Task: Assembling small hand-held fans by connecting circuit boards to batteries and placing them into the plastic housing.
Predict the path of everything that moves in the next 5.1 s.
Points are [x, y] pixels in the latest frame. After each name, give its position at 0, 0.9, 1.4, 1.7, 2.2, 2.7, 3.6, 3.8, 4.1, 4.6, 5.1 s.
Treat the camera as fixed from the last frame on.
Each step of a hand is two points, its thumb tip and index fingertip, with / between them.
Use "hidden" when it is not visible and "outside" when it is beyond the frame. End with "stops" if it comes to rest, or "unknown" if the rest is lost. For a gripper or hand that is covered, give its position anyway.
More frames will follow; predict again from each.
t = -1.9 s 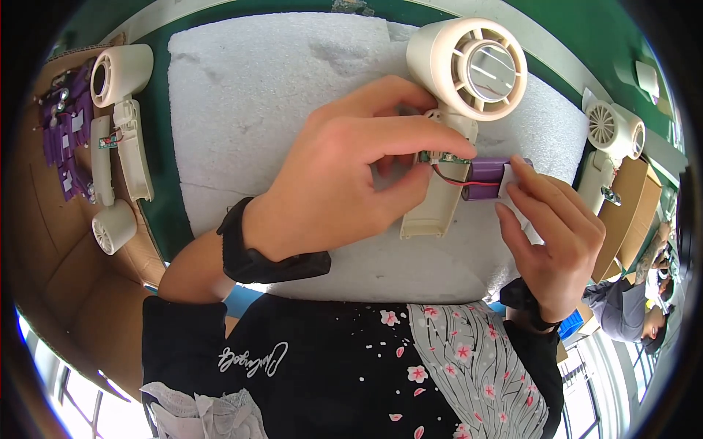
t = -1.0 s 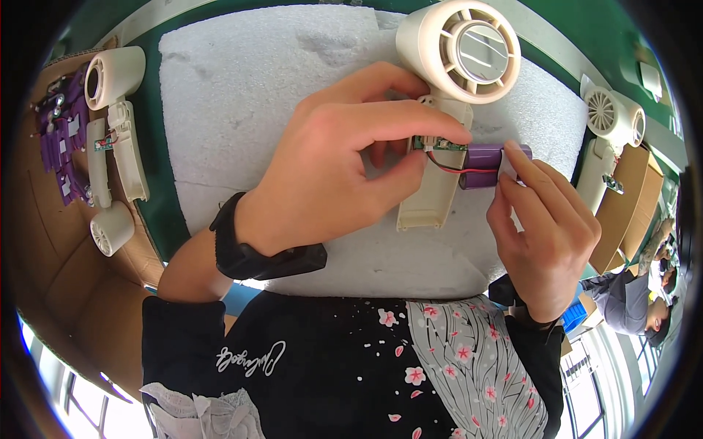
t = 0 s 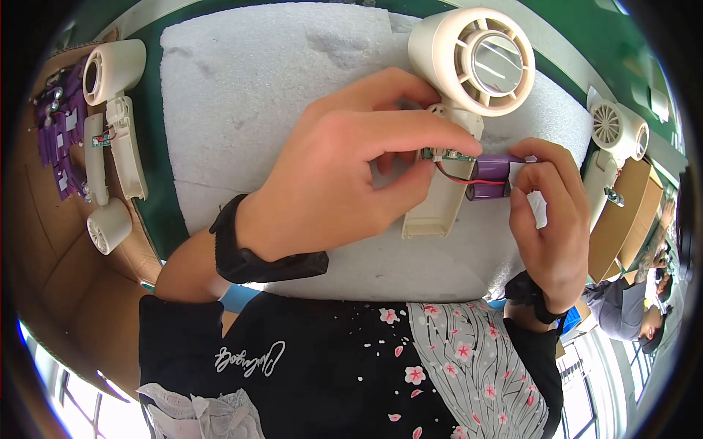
cream hand-held fan housing with circuit board: [454, 125] [447, 127] [447, 121] [440, 118] [435, 109] [437, 109] [442, 112] [443, 113] [446, 110] [449, 105] [449, 104]
purple battery pack: [498, 177] [508, 170] [508, 170] [495, 186] [468, 239] [496, 248] [436, 204] [436, 200] [436, 195] [436, 189] [432, 184]
right hand: [519, 193]/[527, 187] [549, 179]/[564, 180] [527, 186]/[558, 139] [478, 211]/[485, 162] [476, 267]/[448, 180] [490, 306]/[470, 182] [445, 240]/[446, 187] [444, 237]/[450, 189] [441, 231]/[448, 185] [436, 222]/[456, 166] [432, 213]/[446, 146]

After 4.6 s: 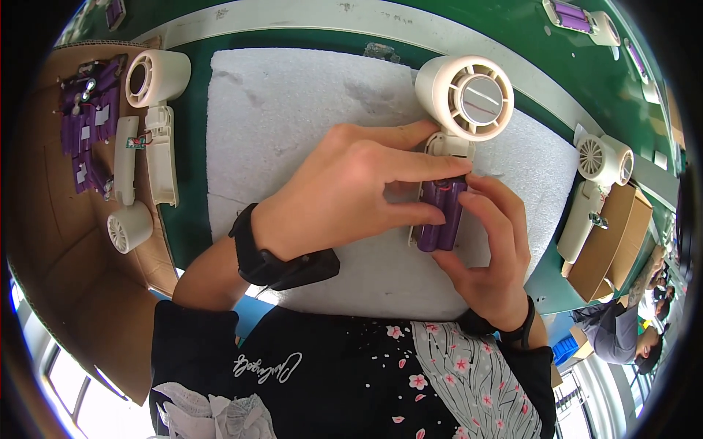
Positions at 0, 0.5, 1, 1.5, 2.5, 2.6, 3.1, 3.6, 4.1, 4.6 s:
cream hand-held fan housing with circuit board: [453, 147] [453, 144] [454, 152] [451, 159] [464, 188] [463, 187] [467, 189] [469, 188] [472, 188] [482, 185]
purple battery pack: [440, 215] [437, 211] [435, 219] [431, 224] [433, 251] [432, 251] [438, 253] [441, 253] [442, 257] [454, 250]
left hand: [425, 210]/[464, 163] [425, 203]/[463, 160] [427, 199]/[463, 158] [420, 196]/[461, 177] [420, 218]/[463, 208] [420, 217]/[463, 209] [424, 216]/[465, 207] [426, 219]/[464, 208] [432, 221]/[459, 211] [436, 218]/[472, 206]
right hand: [438, 246]/[457, 197] [435, 238]/[449, 181] [437, 239]/[446, 188] [435, 243]/[448, 199] [465, 220]/[478, 138] [464, 216]/[477, 135] [470, 211]/[472, 132] [470, 210]/[474, 133] [468, 210]/[476, 136] [500, 233]/[526, 185]

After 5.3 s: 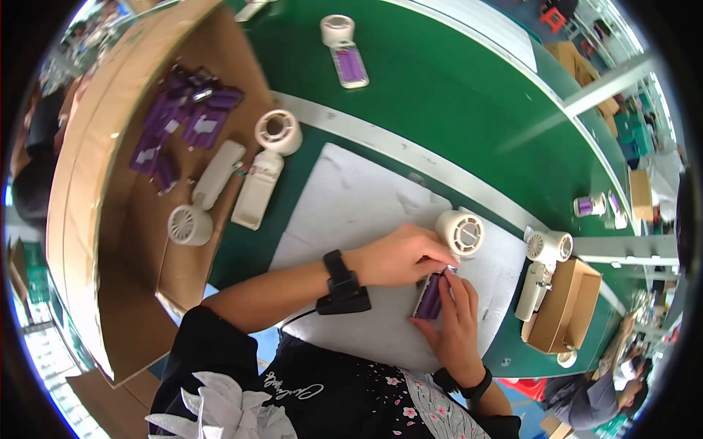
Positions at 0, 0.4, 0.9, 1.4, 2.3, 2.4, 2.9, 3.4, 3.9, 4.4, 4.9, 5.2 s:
cream hand-held fan housing with circuit board: [450, 258] [561, 180] stops
purple battery pack: [431, 296] [560, 203] stops
cream hand-held fan housing with circuit board: [267, 165] [267, 165] [284, 123] [457, 258] [452, 244] [454, 244] [456, 246] [463, 256] [440, 268] [432, 281] [448, 262] [446, 266]
purple battery pack: hidden hidden hidden hidden hidden hidden [175, 164] [468, 303] [460, 282] [440, 315] [461, 308] [445, 314]
left hand: [436, 268]/[454, 259] [416, 203]/[425, 176] [286, 131]/[284, 96] [469, 233]/[458, 197] [168, 126]/[169, 120] [161, 121]/[164, 118] [159, 158]/[169, 146] [464, 301]/[469, 293] [430, 283]/[434, 260] [411, 306]/[410, 289] [416, 292]/[426, 272] [412, 301]/[430, 286]
right hand: [414, 322]/[437, 280] [457, 230]/[471, 199] [446, 256]/[453, 229] [455, 253]/[475, 219] [455, 244]/[474, 220] [456, 245]/[475, 222] [460, 248]/[479, 226] [449, 285]/[470, 268] [445, 281]/[456, 270] [431, 317]/[440, 294] [440, 292]/[457, 287] [431, 302]/[440, 294]

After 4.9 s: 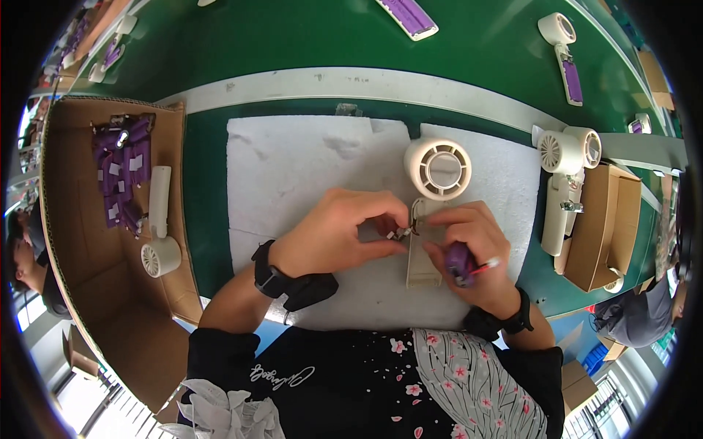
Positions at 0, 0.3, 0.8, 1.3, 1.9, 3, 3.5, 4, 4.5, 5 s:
purple battery pack: [460, 263] [442, 272] [443, 271] [444, 271] [480, 264] [469, 250] [469, 254] [467, 251] [464, 248] [465, 246]
left hand: [398, 251]/[402, 227] [397, 263]/[411, 243] [392, 252]/[414, 248] [402, 251]/[418, 246] [407, 255]/[421, 238] [399, 248]/[421, 228] [404, 249]/[418, 214] [402, 241]/[433, 217] [403, 236]/[428, 214] [405, 237]/[426, 219]
right hand: [432, 244]/[449, 237] [425, 256]/[430, 250] [428, 264]/[427, 245] [426, 261]/[429, 245] [444, 262]/[453, 242] [435, 247]/[437, 238] [437, 246]/[440, 240] [434, 244]/[444, 216] [432, 240]/[445, 212] [432, 239]/[450, 214]

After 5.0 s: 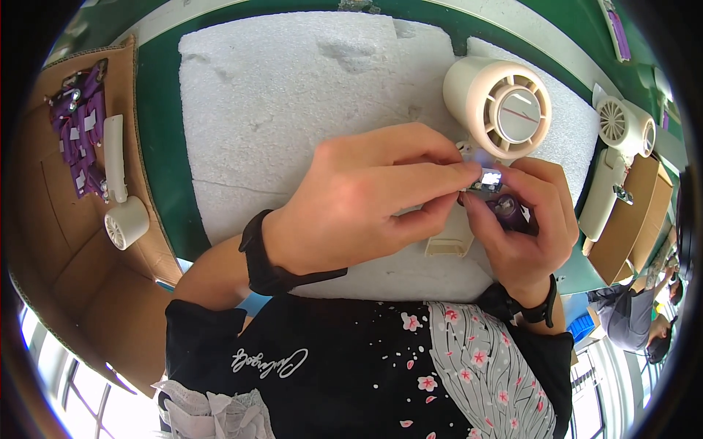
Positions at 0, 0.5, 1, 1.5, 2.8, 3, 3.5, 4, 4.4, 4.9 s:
left hand: [434, 189]/[470, 170] [436, 191]/[470, 172] [433, 190]/[468, 174] [433, 191]/[468, 175] [435, 187]/[466, 174] [436, 188]/[468, 175] [432, 185]/[466, 175] [436, 198]/[469, 185] [432, 192]/[475, 165] [431, 182]/[479, 159]
right hand: [467, 194]/[500, 167] [471, 195]/[500, 168] [471, 196]/[504, 160] [472, 195]/[502, 160] [465, 191]/[492, 158] [467, 192]/[492, 157] [466, 191]/[492, 156] [477, 201]/[497, 174] [477, 204]/[490, 183] [482, 197]/[490, 176]

